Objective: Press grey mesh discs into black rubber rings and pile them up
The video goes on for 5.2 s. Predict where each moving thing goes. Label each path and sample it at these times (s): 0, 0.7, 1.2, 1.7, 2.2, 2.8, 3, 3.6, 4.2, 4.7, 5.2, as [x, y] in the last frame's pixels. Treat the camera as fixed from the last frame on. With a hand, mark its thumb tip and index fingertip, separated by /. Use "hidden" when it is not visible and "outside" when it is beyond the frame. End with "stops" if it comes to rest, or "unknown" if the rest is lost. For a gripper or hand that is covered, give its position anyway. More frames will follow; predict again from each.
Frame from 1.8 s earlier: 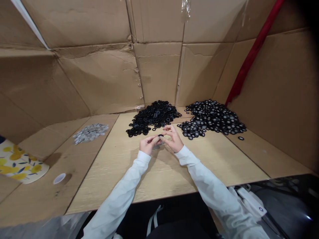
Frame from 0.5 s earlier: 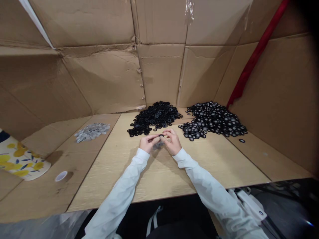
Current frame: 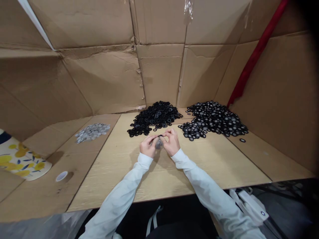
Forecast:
black rubber ring with grey mesh disc: [160, 136] [161, 137] [162, 137] [161, 136] [162, 136] [162, 136] [160, 137] [161, 137] [162, 138] [159, 139] [167, 132]
right hand: [161, 137]/[161, 137] [159, 139]/[159, 139] [160, 140]/[160, 139] [161, 137]/[160, 138] [162, 137]/[161, 137] [162, 136]/[161, 137] [162, 136]/[160, 139] [162, 137]/[162, 138] [161, 139]/[161, 139] [160, 139]/[158, 139] [170, 134]/[167, 132]

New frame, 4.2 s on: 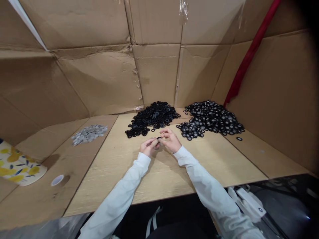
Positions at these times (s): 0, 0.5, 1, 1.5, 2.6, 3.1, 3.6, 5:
black rubber ring with grey mesh disc: [159, 139] [157, 139] [165, 133] hidden hidden hidden hidden hidden
black rubber ring: hidden hidden hidden hidden [151, 137] [156, 139] [158, 138] [159, 138]
left hand: [159, 140]/[158, 139] [154, 138]/[160, 139] [153, 135]/[154, 135] [143, 134]/[147, 133] [153, 135]/[151, 136] [157, 139]/[156, 139] [159, 140]/[157, 140] [161, 142]/[159, 141]
right hand: [159, 139]/[159, 140] [158, 139]/[156, 140] [168, 134]/[165, 133] [185, 129]/[185, 128] [160, 141]/[159, 140] [158, 139]/[158, 138] stops

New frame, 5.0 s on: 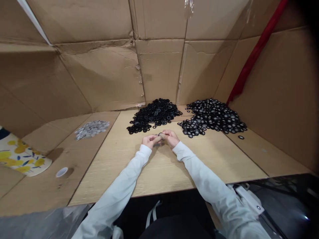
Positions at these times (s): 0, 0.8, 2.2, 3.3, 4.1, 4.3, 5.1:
left hand: [162, 138]/[160, 138] [159, 135]/[159, 134] [163, 138]/[161, 131] [161, 136]/[160, 135] [160, 135]/[161, 134] [158, 136]/[158, 131] [159, 135]/[159, 133]

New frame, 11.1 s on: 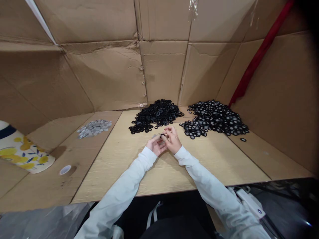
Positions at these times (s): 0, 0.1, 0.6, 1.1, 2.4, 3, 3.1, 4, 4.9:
black rubber ring: hidden hidden hidden [137, 127] [159, 137] [162, 136] [162, 135] [162, 134] [159, 133]
left hand: [160, 135]/[164, 136] [162, 135]/[163, 136] [141, 133]/[143, 129] [140, 132]/[143, 131] [160, 136]/[159, 136] [162, 137]/[161, 136] [162, 137]/[162, 137] [161, 136]/[161, 135] [161, 134]/[157, 132]
right hand: [164, 136]/[161, 135] [165, 137]/[161, 136] [189, 126]/[186, 126] [178, 129]/[177, 128] [161, 137]/[161, 136] [161, 136]/[162, 137] [161, 136]/[162, 137] [163, 134]/[162, 136] [161, 138]/[160, 134]

